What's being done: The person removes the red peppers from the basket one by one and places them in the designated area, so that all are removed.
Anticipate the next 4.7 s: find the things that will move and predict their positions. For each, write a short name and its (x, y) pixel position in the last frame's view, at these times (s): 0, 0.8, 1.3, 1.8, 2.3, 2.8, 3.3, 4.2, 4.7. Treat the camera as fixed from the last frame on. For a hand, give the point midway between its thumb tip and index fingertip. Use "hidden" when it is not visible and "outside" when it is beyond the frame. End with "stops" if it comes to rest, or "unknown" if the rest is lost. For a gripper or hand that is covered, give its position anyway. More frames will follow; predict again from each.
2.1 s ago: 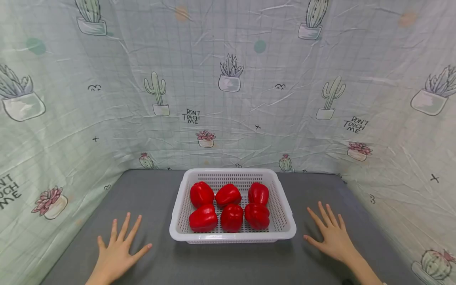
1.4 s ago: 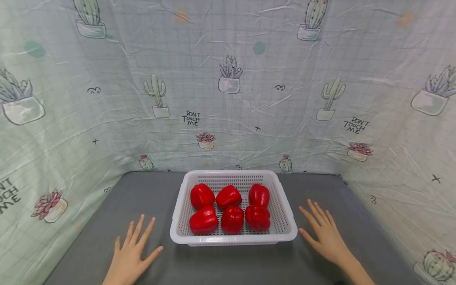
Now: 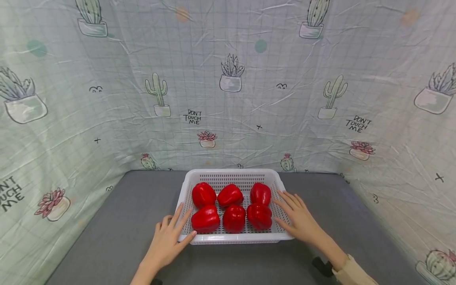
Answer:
red bell pepper: (259, 216) (259, 216) (259, 216) (259, 216) (259, 216) (262, 211) (264, 209) (277, 207) (286, 201)
right hand: (273, 211) (261, 213) (258, 216) (259, 217) (259, 215) (259, 213) (259, 209) (272, 208) (284, 202)

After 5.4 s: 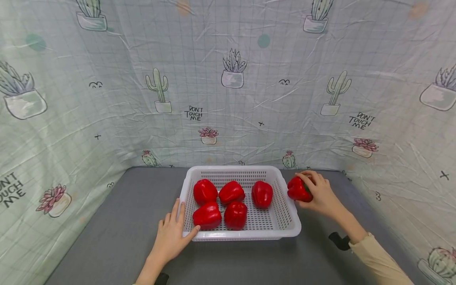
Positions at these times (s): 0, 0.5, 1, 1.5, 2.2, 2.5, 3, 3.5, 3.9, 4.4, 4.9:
right hand: (296, 190) (297, 185) (297, 183) (296, 181) (295, 182) (295, 182) (294, 182) (295, 182) (297, 182) (295, 182) (286, 185)

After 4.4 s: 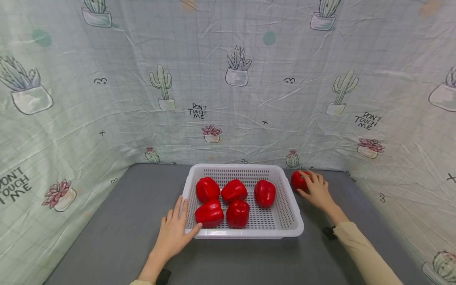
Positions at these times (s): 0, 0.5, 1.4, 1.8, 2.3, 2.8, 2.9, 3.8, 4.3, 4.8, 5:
right hand: (298, 182) (289, 185) (271, 190) (267, 193) (263, 196) (262, 196) (262, 197) (262, 198) (262, 200) stops

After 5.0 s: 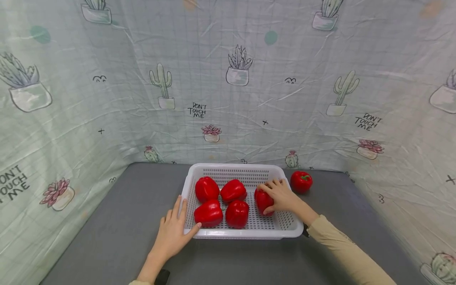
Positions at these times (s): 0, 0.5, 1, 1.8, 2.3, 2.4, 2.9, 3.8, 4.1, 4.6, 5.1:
red bell pepper: (265, 200) (270, 200) (276, 199) (290, 192) (303, 191) (305, 191) (314, 190) (326, 187) (326, 185) (325, 183) (322, 182)
right hand: (259, 202) (263, 204) (269, 204) (286, 196) (299, 194) (301, 193) (310, 190) (322, 187) (323, 185) (322, 182) (319, 181)

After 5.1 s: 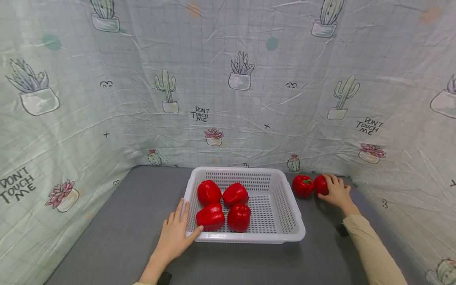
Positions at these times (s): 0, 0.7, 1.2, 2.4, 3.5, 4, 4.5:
right hand: (321, 185) (320, 186) (318, 186) (289, 198) (246, 220) (235, 222) (234, 222)

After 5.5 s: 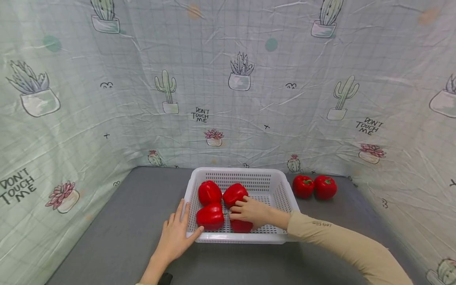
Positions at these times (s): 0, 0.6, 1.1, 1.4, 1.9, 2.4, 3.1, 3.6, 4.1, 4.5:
red bell pepper: (242, 220) (243, 219) (245, 213) (250, 209) (259, 202) (266, 201) (283, 198) (299, 199) (310, 197) (317, 197)
right hand: (238, 226) (239, 225) (243, 223) (247, 218) (255, 210) (261, 209) (280, 203) (296, 201) (307, 198) (313, 196)

